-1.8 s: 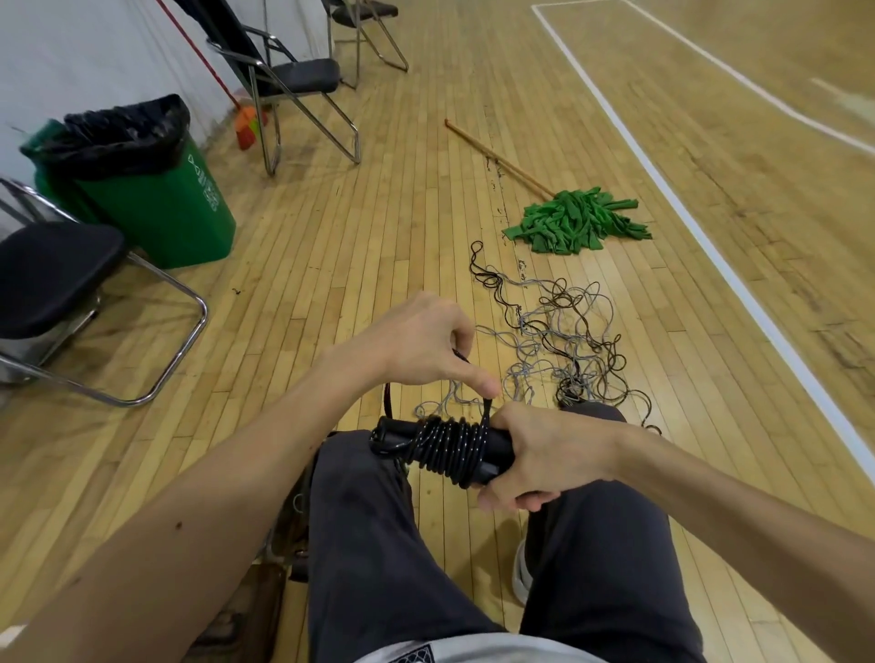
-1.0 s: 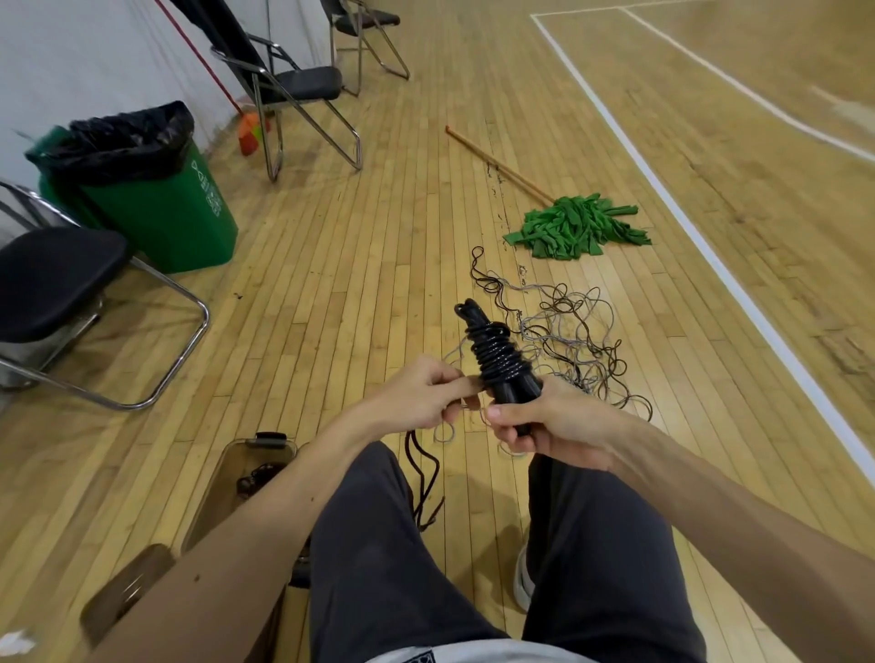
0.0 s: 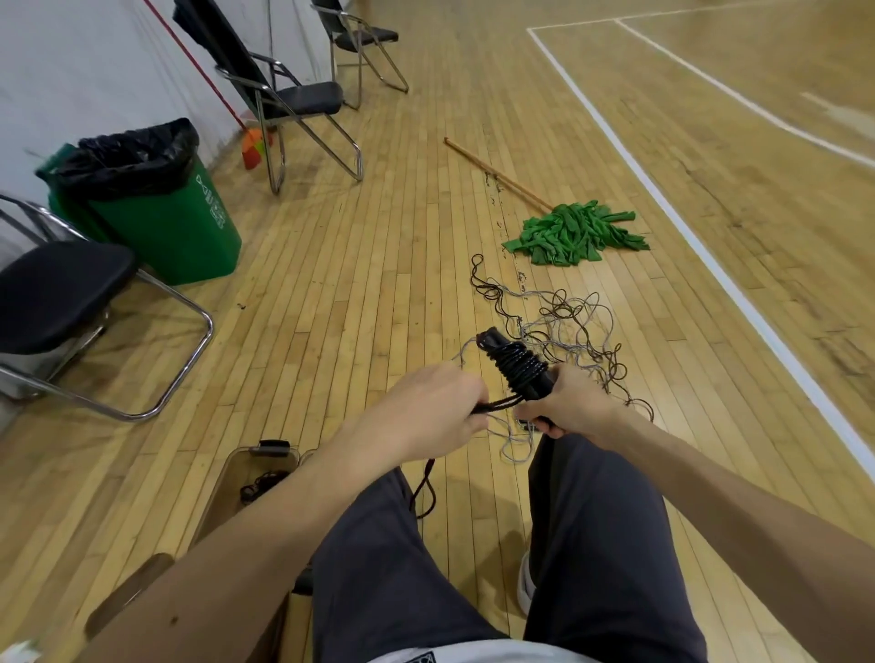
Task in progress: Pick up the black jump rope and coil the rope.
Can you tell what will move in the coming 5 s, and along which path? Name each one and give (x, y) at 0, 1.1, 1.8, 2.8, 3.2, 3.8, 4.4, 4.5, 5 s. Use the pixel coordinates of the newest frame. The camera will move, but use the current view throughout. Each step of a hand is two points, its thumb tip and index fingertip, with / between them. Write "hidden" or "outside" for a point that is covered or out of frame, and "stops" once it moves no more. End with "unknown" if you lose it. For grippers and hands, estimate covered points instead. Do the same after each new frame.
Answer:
black jump rope: (518, 366) (456, 474) (491, 381) (525, 364) (515, 408) (474, 453) (477, 424) (486, 408) (521, 371)
left hand: (493, 410)/(479, 411) (513, 410)/(478, 360) (477, 393)/(474, 407) (504, 398)/(479, 406) (543, 390)/(515, 371) (507, 410)/(478, 367) (492, 398)/(486, 405) (466, 410)/(477, 409) (504, 393)/(500, 431)
right hand: (516, 419)/(527, 400) (481, 520)/(495, 518) (497, 447)/(506, 438) (520, 423)/(525, 414) (494, 448)/(498, 442) (495, 508)/(504, 504) (495, 485)/(500, 479) (494, 468)/(496, 460) (527, 419)/(533, 411)

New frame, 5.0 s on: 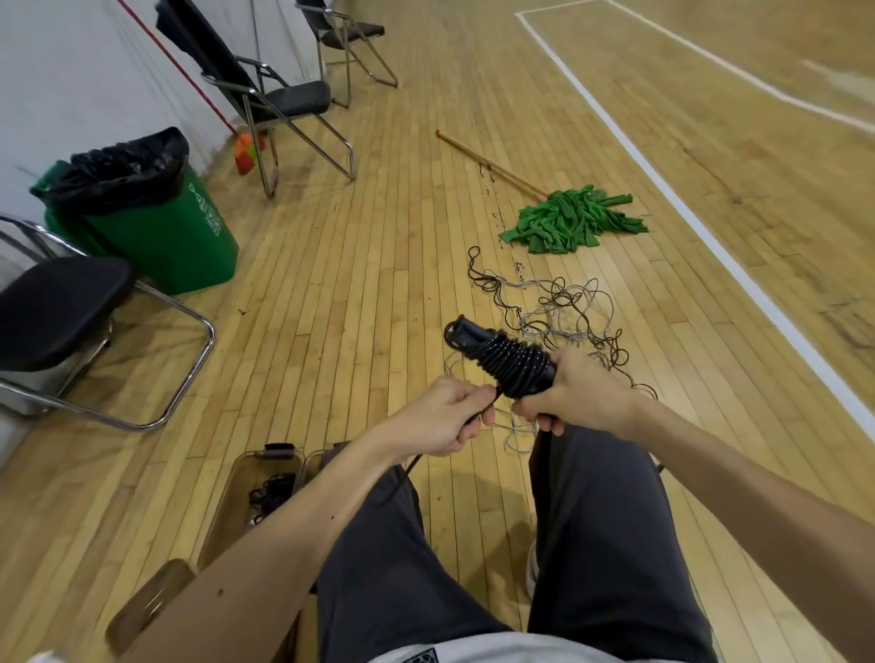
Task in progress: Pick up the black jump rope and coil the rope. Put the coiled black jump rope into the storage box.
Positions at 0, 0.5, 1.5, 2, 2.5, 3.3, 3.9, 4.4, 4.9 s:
black jump rope: (510, 364) (508, 391) (477, 450) (481, 361) (431, 365) (233, 485) (237, 528) (250, 533) hidden
left hand: (493, 387)/(490, 425) (496, 419)/(471, 420) (496, 419)/(474, 393) (472, 359)/(479, 381) (405, 381)/(424, 369) (227, 499)/(234, 496) (234, 539)/(238, 535) (242, 541)/(238, 550) (284, 379)/(287, 381)
right hand: (518, 412)/(524, 403) (537, 427)/(540, 426) (505, 489)/(513, 485) (470, 430)/(474, 418) (426, 418)/(428, 412) (205, 504)/(257, 494) (233, 539)/(247, 520) (247, 544)/(263, 529) (320, 390)/(331, 392)

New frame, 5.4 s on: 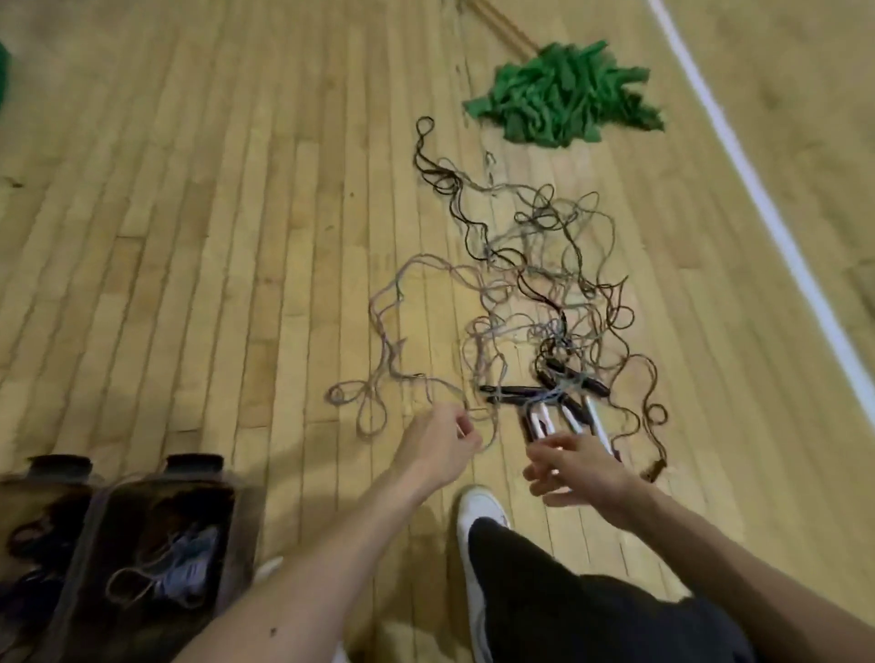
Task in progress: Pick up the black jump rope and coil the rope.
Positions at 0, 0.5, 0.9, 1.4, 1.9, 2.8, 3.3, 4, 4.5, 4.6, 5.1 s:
grey jump rope with black handles: (528, 421) (528, 421) (541, 429) (515, 431) (520, 422) (522, 390) outside hidden hidden hidden hidden
grey jump rope with white handles: (543, 421) (543, 421) (547, 435) (538, 453) (569, 445) (596, 459) (596, 459) hidden hidden hidden hidden
left hand: (479, 428)/(475, 434) (533, 434)/(530, 436) (532, 439)/(529, 441) (503, 437)/(506, 440) (510, 429)/(501, 414) (510, 391)/(501, 368) outside unknown
right hand: (529, 452)/(524, 454) (563, 436)/(559, 437) (533, 438)/(541, 445) (533, 460)/(543, 463) (578, 470)/(593, 452) (507, 393)/(500, 404) outside unknown

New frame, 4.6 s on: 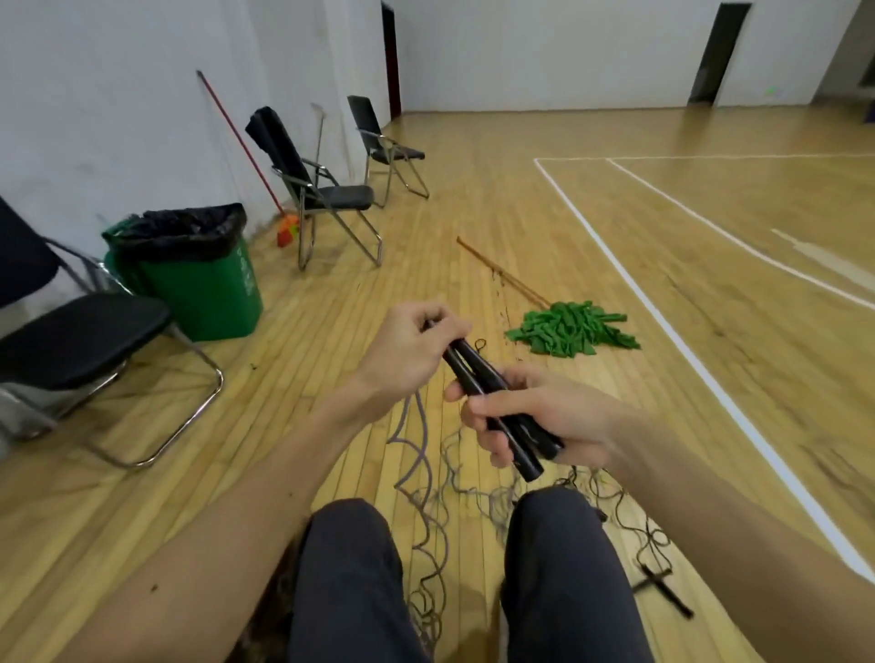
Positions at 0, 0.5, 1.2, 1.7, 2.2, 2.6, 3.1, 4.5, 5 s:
grey jump rope with black handles: (495, 399) (476, 429) (480, 389) (495, 421) (495, 447) (495, 453) (493, 462) (524, 381) (533, 387)
left hand: (466, 319)/(456, 349) (461, 369)/(430, 407) (483, 388)/(488, 391) (477, 434)/(469, 423) (492, 454)/(461, 431) (500, 472)/(477, 422) (520, 477)/(493, 434) (496, 396)/(493, 436) (512, 431)/(500, 438)
right hand: (458, 411)/(446, 412) (464, 440)/(449, 471) (469, 417)/(494, 425) (494, 445)/(509, 454) (499, 473)/(521, 473) (500, 484)/(531, 479) (494, 481)/(537, 483) (531, 374)/(562, 424) (530, 379)/(567, 423)

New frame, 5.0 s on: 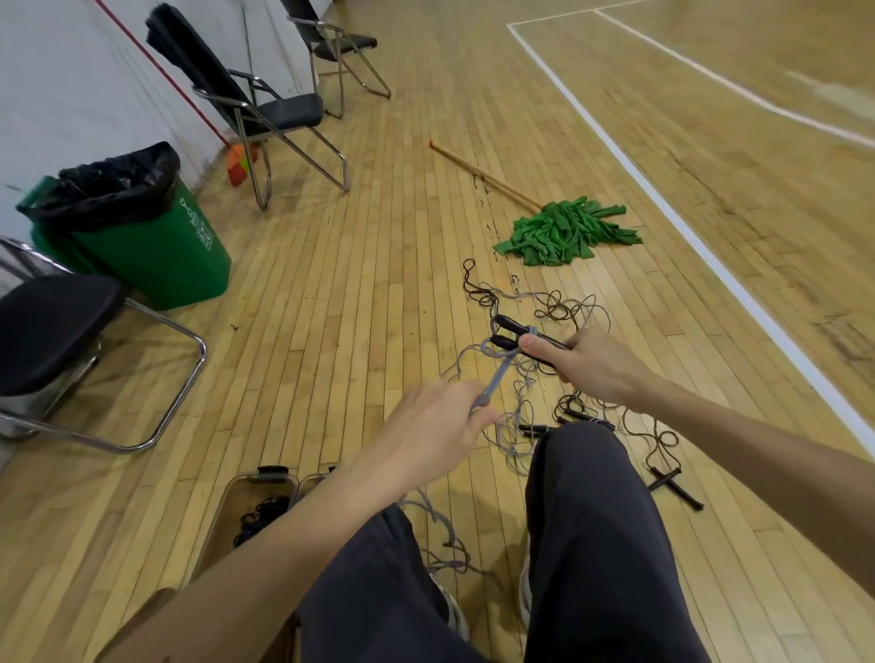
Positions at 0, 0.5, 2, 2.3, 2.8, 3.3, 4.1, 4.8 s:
grey jump rope with black handles: (522, 342) (498, 386) (529, 312) (562, 294) (532, 343) (466, 418) (440, 453) (472, 353)
left hand: (501, 403)/(488, 410) (497, 360)/(481, 352) (519, 332)/(519, 382) (527, 385)/(516, 419) (502, 363)/(493, 351) (485, 361)/(469, 357) (470, 369)/(470, 362) (469, 360)/(474, 391)
right hand: (517, 333)/(567, 376) (493, 385)/(562, 408) (541, 301)/(558, 371) (565, 284)/(578, 348) (530, 329)/(566, 383) (467, 401)/(522, 447) (446, 508)/(499, 498) (465, 425)/(499, 410)

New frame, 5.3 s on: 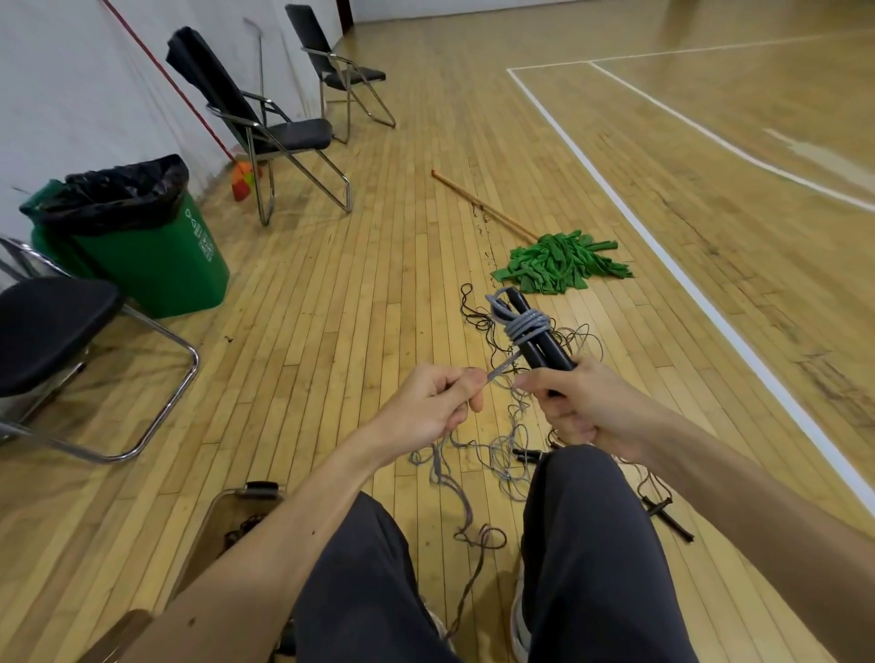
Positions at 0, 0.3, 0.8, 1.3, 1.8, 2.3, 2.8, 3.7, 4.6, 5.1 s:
grey jump rope with black handles: (530, 332) (543, 337) (503, 382) (465, 435) (449, 474) (447, 452) (486, 357) (536, 365) (473, 423) (447, 476)
left hand: (482, 368)/(478, 412) (484, 390)/(473, 429) (486, 385)/(466, 375) (497, 393)/(461, 364) (499, 407)/(466, 374) (487, 411)/(464, 408) (487, 381)/(476, 409) (494, 424)/(473, 449) (507, 384)/(454, 368) (501, 399)/(454, 355)
right hand: (513, 384)/(558, 387) (526, 383)/(559, 386) (506, 427)/(521, 424) (491, 483)/(511, 470) (486, 524)/(511, 510) (473, 506)/(502, 498) (481, 419)/(509, 407) (538, 402)/(551, 403) (492, 468)/(510, 461) (475, 517)/(492, 513)

